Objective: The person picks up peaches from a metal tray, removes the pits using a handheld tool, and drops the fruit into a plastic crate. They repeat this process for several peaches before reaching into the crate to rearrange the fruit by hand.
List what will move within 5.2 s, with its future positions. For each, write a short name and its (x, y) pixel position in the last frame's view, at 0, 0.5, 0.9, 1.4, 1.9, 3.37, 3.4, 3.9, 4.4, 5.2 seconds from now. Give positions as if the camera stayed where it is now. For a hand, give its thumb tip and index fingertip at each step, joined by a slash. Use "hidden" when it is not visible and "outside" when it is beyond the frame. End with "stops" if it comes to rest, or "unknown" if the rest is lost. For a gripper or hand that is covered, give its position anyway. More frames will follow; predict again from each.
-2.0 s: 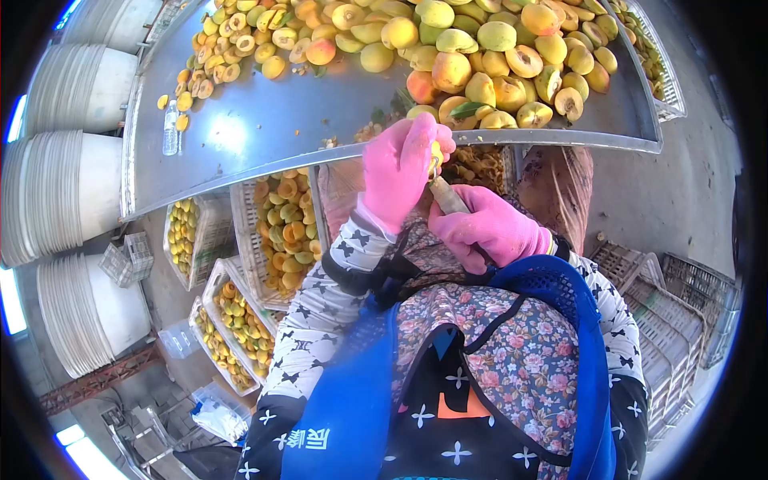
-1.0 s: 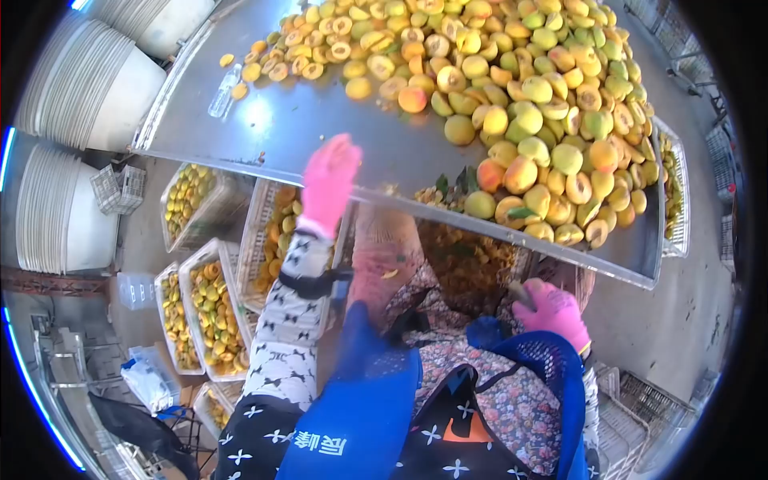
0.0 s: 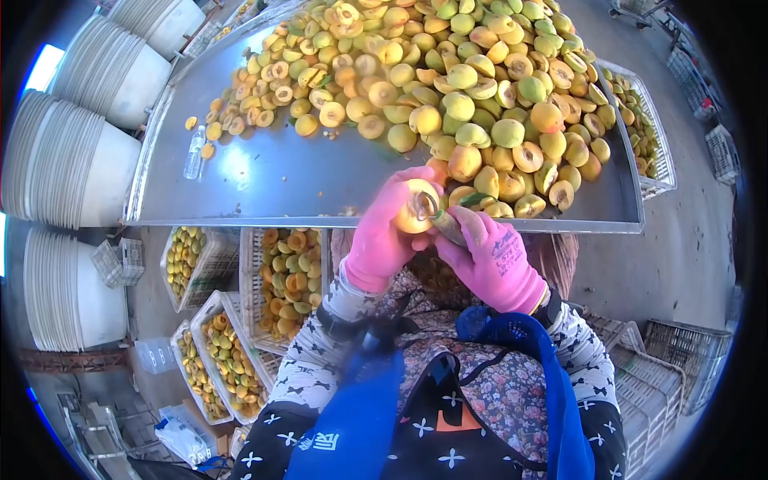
metal pitting tool: (445, 223) (445, 246) (459, 237) (467, 226) (447, 234) (495, 269) (497, 270) (510, 244) (457, 217) (459, 217)
blushed yellow peach half: (415, 205) (418, 232) (419, 220) (416, 215) (426, 223) hidden hidden hidden hidden hidden
large yellow-orange peach half: (464, 163) (464, 163) (464, 163) (464, 163) (464, 163) (464, 163) (464, 163) (424, 163) (423, 201) (435, 237)
left hand: (388, 179)/(427, 170) (425, 221)/(430, 200) (405, 197)/(425, 183) (388, 200)/(414, 173) (428, 211)/(429, 189) (409, 177)/(409, 150) (439, 174)/(442, 142) (427, 178)/(426, 142) (406, 192)/(425, 172) (440, 222)/(453, 201)
right hand: (442, 246)/(452, 211) (449, 265)/(458, 248) (445, 261)/(455, 241) (461, 243)/(473, 219) (453, 262)/(463, 240) (495, 287)/(500, 268) (496, 288)/(501, 269) (505, 261)/(509, 235) (455, 236)/(464, 204) (450, 235)/(455, 207)

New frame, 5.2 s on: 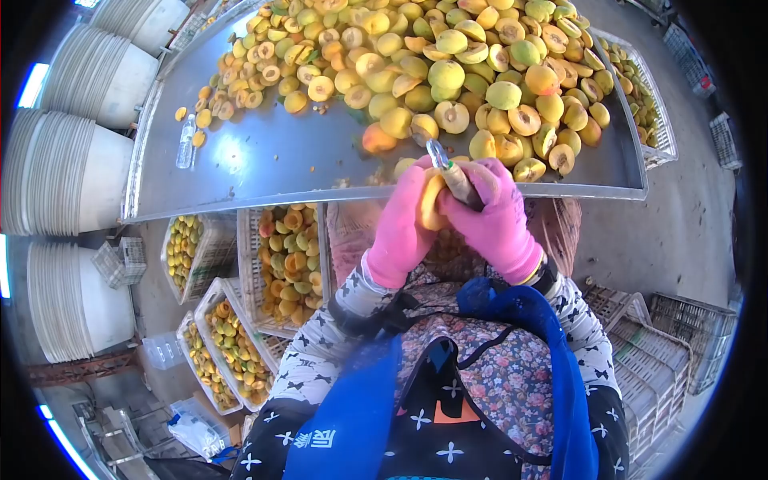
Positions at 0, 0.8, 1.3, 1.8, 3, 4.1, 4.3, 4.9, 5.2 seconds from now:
metal pitting tool: (455, 179) (444, 194) (440, 207) (430, 212) (426, 222) (425, 241) (443, 250) (448, 258) (440, 252)
large yellow-orange peach half: (431, 200) (412, 189) (418, 186) (420, 175) (410, 183) (416, 202) (403, 206) hidden hidden
left hand: (435, 183)/(448, 162) (404, 175)/(416, 162) (397, 159)/(408, 148) (400, 150)/(406, 149) (396, 158)/(405, 158) (392, 166)/(420, 172) (386, 173)/(413, 180) (268, 241)/(265, 235) (260, 198)/(254, 189)
right hand: (447, 198)/(450, 169) (455, 216)/(460, 189) (436, 227)/(448, 220) (424, 238)/(429, 230) (421, 255)/(419, 251) (422, 273)/(423, 271) (436, 283)/(437, 280) (448, 272)/(458, 258) (440, 273)/(448, 253)

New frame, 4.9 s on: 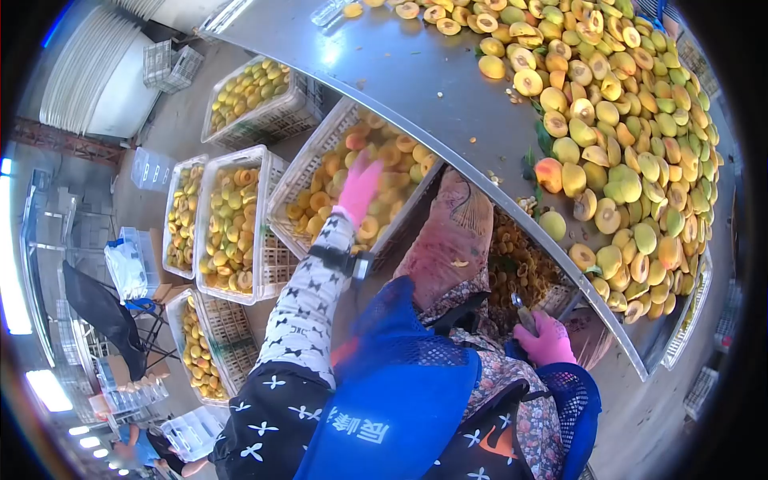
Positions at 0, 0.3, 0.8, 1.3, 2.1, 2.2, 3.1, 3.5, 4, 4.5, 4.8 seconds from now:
metal pitting tool: (524, 317) (533, 314) (572, 337) (632, 295) (584, 306) (577, 305) (568, 302) (581, 327) (540, 348) (569, 342) (564, 332)
yellow peach half: (584, 205) (584, 205) (588, 207) (607, 265) (597, 287) (593, 288) (578, 289) (603, 301) (594, 296) (577, 288) (569, 290)
left hand: (371, 163)/(367, 152) (431, 131)/(425, 113) (586, 221)/(604, 199) (626, 247)/(630, 253) (624, 272)/(624, 270) (621, 273)/(619, 267) (600, 286)/(604, 273) (633, 285)/(631, 291) (619, 307)/(625, 280) (580, 302)/(598, 282) (581, 285)/(588, 275)
right hand: (519, 330)/(528, 322) (525, 332)/(535, 318) (562, 351)/(570, 331) (620, 306)/(625, 284) (570, 318)/(586, 308) (562, 316)/(579, 308) (557, 318)/(573, 311) (562, 343)/(568, 332) (537, 366)/(543, 361) (555, 348)/(582, 336) (551, 344)/(579, 329)

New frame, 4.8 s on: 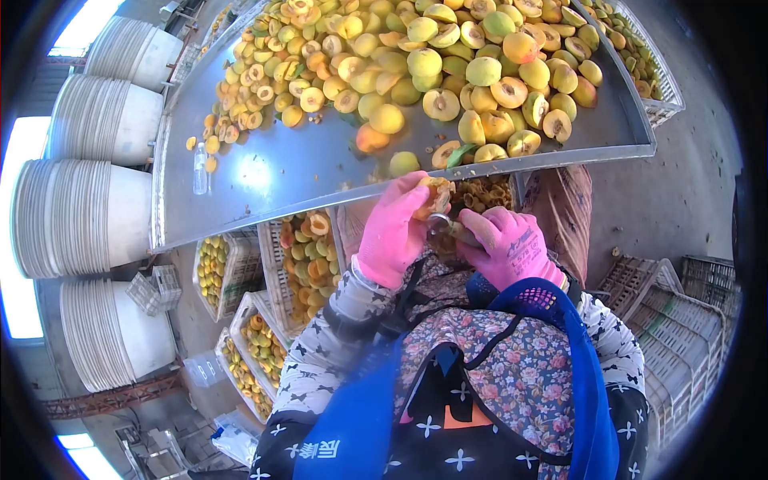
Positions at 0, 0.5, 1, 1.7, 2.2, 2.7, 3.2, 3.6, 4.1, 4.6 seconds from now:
metal pitting tool: (460, 232) (455, 236) (484, 236) (479, 214) (482, 220) (479, 219) (436, 192) (430, 132) (425, 176) (413, 187)
yellow peach half: (432, 198) (438, 207) (429, 219) (436, 230) hidden hidden hidden hidden hidden hidden
greenish peach half: (403, 164) (403, 164) (403, 164) (403, 164) (403, 164) (387, 157) (386, 171) (408, 168) (386, 166) (384, 168)
left hand: (418, 190)/(427, 173) (427, 205)/(431, 189) (421, 216)/(426, 200) (434, 220)/(441, 208) (316, 210)/(314, 196) (387, 151)/(389, 139) (358, 159)/(376, 128) (382, 159)/(405, 134) (374, 161)/(384, 129) (383, 160)/(382, 142)
right hand: (466, 249)/(465, 216) (470, 253)/(469, 226) (489, 252)/(491, 229) (493, 231)/(493, 213) (482, 235)/(486, 209) (475, 235)/(478, 206) (428, 212)/(433, 180) (424, 160)/(428, 121) (428, 197)/(427, 164) (410, 218)/(411, 202)

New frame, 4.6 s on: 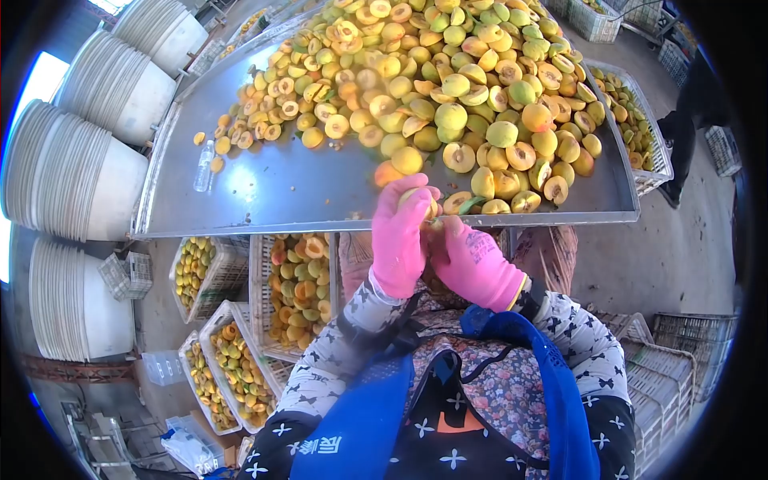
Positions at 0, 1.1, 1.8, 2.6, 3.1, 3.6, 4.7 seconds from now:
metal pitting tool: (437, 226) (441, 231) (429, 239) (438, 216) (438, 237) hidden (422, 247)
left hand: (421, 198)/(419, 182) (392, 196)/(414, 171) (422, 208)/(420, 193) (418, 193)/(410, 178) (432, 200)/(419, 181) (430, 202)/(413, 180) (393, 191)/(416, 199)
right hand: (431, 252)/(433, 238) (438, 246)/(449, 232) (428, 262)/(436, 245) (437, 241)/(447, 226) (427, 255)/(433, 235) (422, 252)/(424, 227) (410, 267)/(417, 250)

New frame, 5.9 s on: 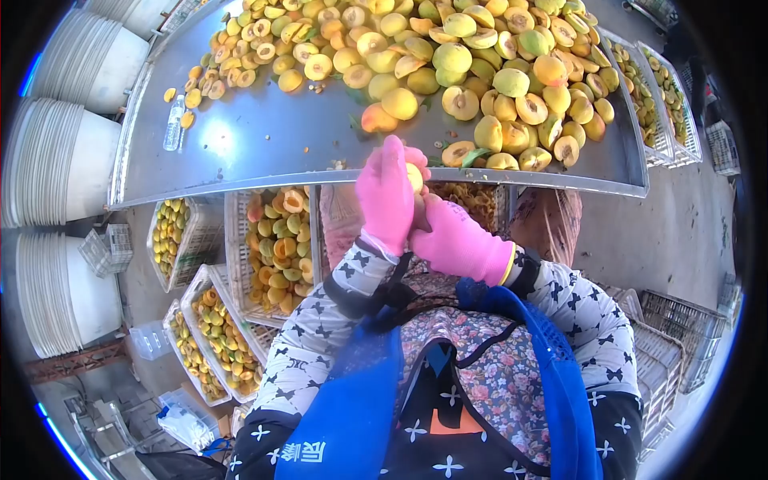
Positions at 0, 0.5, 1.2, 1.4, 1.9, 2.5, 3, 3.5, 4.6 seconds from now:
metal pitting tool: (419, 212) (444, 219) (437, 211) (448, 226) (465, 252) (510, 222) (486, 188) (481, 157) (449, 179)
greenish peach half: (412, 179) (416, 185) (434, 179) (435, 191) (347, 224) hidden hidden hidden hidden
red-orange peach half: (379, 118) (379, 118) (379, 118) (379, 118) (379, 118) (388, 122) (423, 179) (440, 163) (426, 163)
left hand: (394, 140)/(420, 161) (410, 132)/(438, 167) (417, 135)/(443, 163) (430, 143)/(454, 184) (351, 201)/(367, 206) (395, 130)/(376, 93) (404, 147)/(436, 141) (429, 158)/(437, 130) (416, 148)/(418, 120)
right hand: (410, 234)/(416, 222) (438, 253)/(432, 249) (430, 233)/(433, 224) (439, 253)/(439, 252) (467, 274)/(469, 267) (506, 238)/(512, 214) (476, 214)/(482, 178) (460, 186)/(462, 163) (452, 203)/(460, 175)

